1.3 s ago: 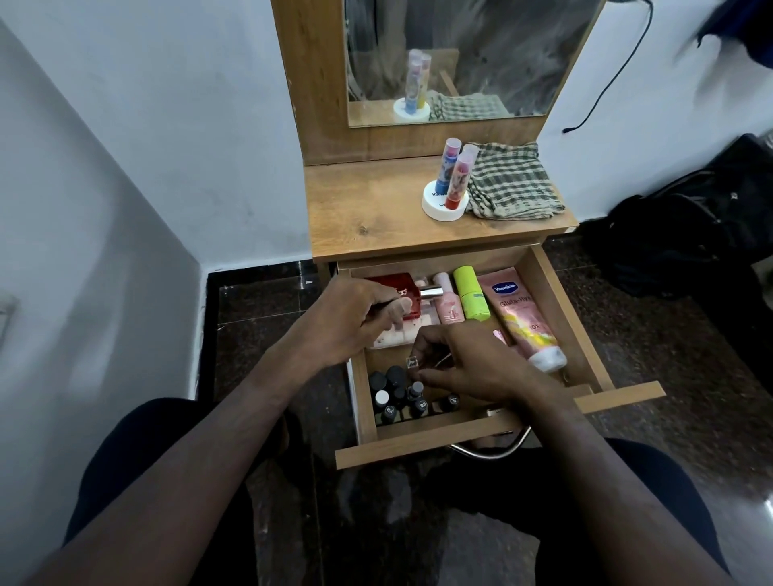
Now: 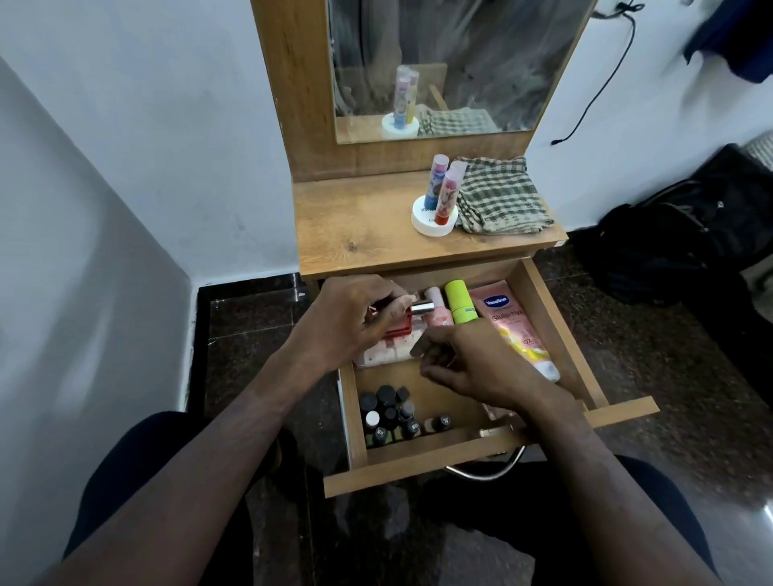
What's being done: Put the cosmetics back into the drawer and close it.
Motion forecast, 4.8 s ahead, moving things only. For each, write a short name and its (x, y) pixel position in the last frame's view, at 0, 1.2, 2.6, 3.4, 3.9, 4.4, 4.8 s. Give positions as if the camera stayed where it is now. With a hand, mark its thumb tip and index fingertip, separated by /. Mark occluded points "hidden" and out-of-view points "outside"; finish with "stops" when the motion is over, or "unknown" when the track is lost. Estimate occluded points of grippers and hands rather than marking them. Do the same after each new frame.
blue lip balm tube with lilac cap: (435, 182) (405, 248) (359, 367) (366, 376) stops
red lip balm tube with pink cap: (446, 199) (448, 246) (379, 367) stops
yellow lip balm tube with pink cap: (457, 176) (457, 176) (457, 176) (457, 176) (451, 180) (498, 214) (509, 291)
round white cream jar: (432, 216) (432, 216) (432, 216) (432, 216) (432, 212) (438, 270) (442, 364)
left hand: (402, 297)/(406, 293) (410, 237)/(393, 224) (371, 379)/(369, 357) (353, 308)/(357, 291) (446, 228)/(414, 171) (449, 295)/(432, 232) (437, 390)/(469, 337)
right hand: (428, 369)/(416, 353) (458, 243)/(467, 224) (386, 365)/(385, 353) (427, 306)/(428, 280) (448, 189)/(455, 147) (505, 211)/(516, 188) (509, 285)/(517, 262)

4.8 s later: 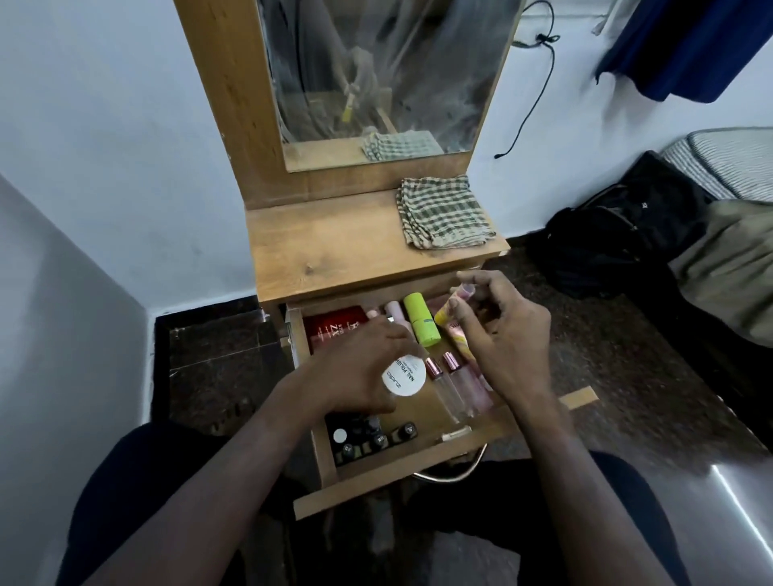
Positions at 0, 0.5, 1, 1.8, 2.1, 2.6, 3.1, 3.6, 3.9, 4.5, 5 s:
yellow lip balm tube with pink cap: (454, 304) (452, 304) (396, 349) (360, 386) stops
round white cream jar: (403, 376) (413, 394) stops
wooden drawer with metal handle: (419, 384) (419, 384) (419, 384) (419, 384) (419, 384) (419, 384) (421, 379) (424, 371) (415, 345) (417, 364) (413, 345)
left hand: (401, 401)/(427, 348) (403, 409)/(444, 370) (360, 312)/(369, 307) (326, 322)/(332, 318) (325, 323)/(332, 318) (360, 363)/(336, 315) (423, 486)/(323, 349) (416, 488)/(319, 339) (407, 445)/(304, 306) (406, 480)/(311, 335) (405, 441)/(310, 309)
right hand: (457, 298)/(462, 276) (455, 298)/(462, 275) (395, 364)/(393, 346) (372, 386)/(363, 369) (377, 405)/(374, 394) (405, 346)/(400, 333) (471, 451)/(480, 335) (483, 444)/(514, 314) (467, 408)/(496, 288) (483, 433)/(510, 302) (469, 406)/(498, 285)

